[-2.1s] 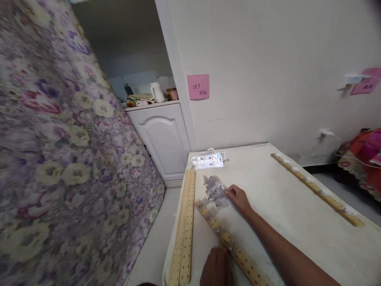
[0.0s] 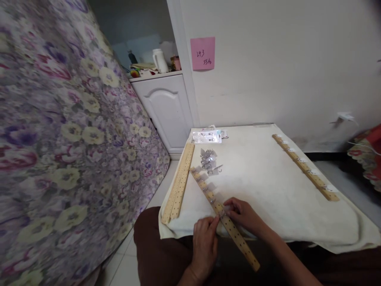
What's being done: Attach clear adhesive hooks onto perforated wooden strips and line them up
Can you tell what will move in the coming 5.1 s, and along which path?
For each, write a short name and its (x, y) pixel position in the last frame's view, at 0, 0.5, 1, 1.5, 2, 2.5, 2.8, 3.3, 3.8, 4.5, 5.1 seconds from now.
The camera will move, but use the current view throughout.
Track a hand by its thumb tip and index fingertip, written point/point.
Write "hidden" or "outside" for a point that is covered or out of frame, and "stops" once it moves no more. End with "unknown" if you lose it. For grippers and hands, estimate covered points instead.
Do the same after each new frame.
clear adhesive hook: (215, 170) (215, 170) (215, 170) (215, 170) (215, 170) (215, 170) (215, 170) (238, 174) (244, 205) (238, 225) (237, 228)
left hand: (211, 238)/(220, 217) (210, 237)/(220, 219) (210, 235)/(220, 217) (211, 229)/(217, 217) (203, 210)/(208, 207) (202, 209)/(207, 205) (202, 209)/(207, 206) (203, 209)/(207, 206) (206, 212)/(208, 207) (230, 239)/(234, 238) (234, 236)/(235, 241)
right hand: (229, 213)/(225, 207) (227, 212)/(227, 209) (226, 213)/(226, 208) (235, 208)/(235, 206) (236, 247)/(242, 240) (234, 182)/(232, 180) (222, 166)/(220, 162) (241, 172)/(242, 174) (248, 199)/(247, 198) (239, 220)/(237, 219) (241, 223)/(237, 221)

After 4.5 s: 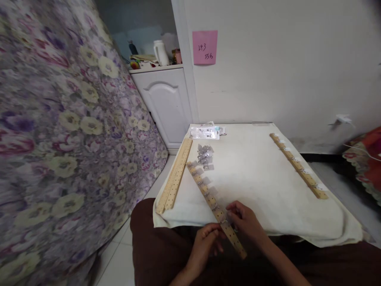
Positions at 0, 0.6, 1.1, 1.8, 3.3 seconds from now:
right hand: (229, 213)/(228, 212) (231, 216)/(228, 214) (231, 216)/(228, 214) (228, 219)/(228, 214) (244, 238)/(245, 250)

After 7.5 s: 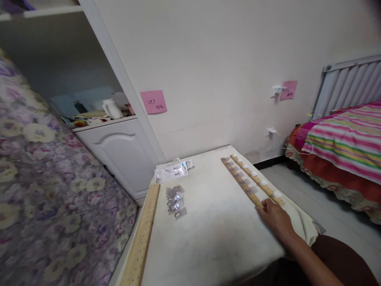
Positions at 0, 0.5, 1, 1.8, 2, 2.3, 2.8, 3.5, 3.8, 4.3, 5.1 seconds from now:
clear adhesive hook: (181, 212) (181, 212) (181, 212) (178, 214) (192, 214) (241, 215) (257, 198) stops
right hand: (258, 207)/(263, 209) (255, 217)/(257, 220) (245, 229)/(249, 235) (245, 225)/(247, 231) (246, 223)/(245, 227) (249, 217)/(249, 214) (265, 195)/(261, 193) (267, 198)/(263, 192) (270, 202)/(264, 194) (272, 206)/(264, 195) (268, 206)/(257, 195)

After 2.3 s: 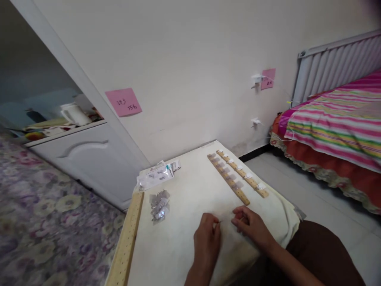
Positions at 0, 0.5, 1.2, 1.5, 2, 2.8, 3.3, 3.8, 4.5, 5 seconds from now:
clear adhesive hook: (226, 218) (242, 196) (243, 193) (243, 193) (243, 192) (242, 192) (242, 193) (242, 193) (247, 197) (247, 197)
left hand: (215, 226)/(218, 225) (236, 200)/(238, 198) (238, 194)/(238, 194) (238, 193)/(239, 194) (239, 193)/(239, 194) (239, 193)/(240, 194) (239, 194)/(240, 195) (239, 194)/(240, 194) (232, 192)/(234, 194) (179, 252)/(178, 246)
right hand: (233, 219)/(234, 215) (248, 193)/(245, 190) (251, 195)/(247, 188) (254, 199)/(248, 191) (256, 202)/(248, 192) (252, 203)/(241, 193) (251, 203)/(242, 194) (250, 203)/(241, 194) (246, 205)/(239, 204) (234, 221)/(230, 222)

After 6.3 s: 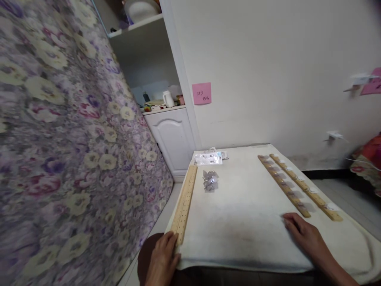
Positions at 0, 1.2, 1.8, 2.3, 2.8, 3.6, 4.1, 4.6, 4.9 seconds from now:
bare perforated wooden strip: (188, 203) (193, 199) (196, 211) (205, 213) (223, 217) (220, 216) (215, 211) (216, 212) (207, 206)
left hand: (175, 253)/(178, 236) (194, 225)/(189, 214) (200, 231)/(204, 237) unknown
right hand: (286, 222)/(284, 219) (286, 222)/(283, 218) (224, 233)/(221, 228) (219, 248)/(213, 221) (258, 242)/(243, 227) unknown

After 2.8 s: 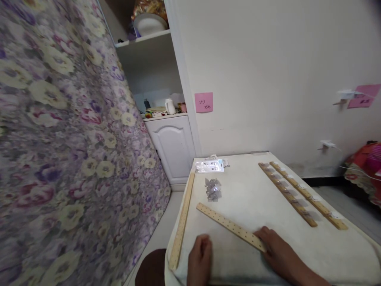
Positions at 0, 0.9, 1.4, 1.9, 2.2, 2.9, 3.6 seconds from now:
bare perforated wooden strip: (232, 227) (228, 225) (223, 219) (225, 221) (216, 216) stops
left hand: (212, 245)/(211, 241) (201, 216)/(198, 206) (201, 215)/(197, 205) (200, 214)/(196, 204) (198, 217)/(196, 206) (198, 216)/(197, 206) (199, 217)/(200, 210)

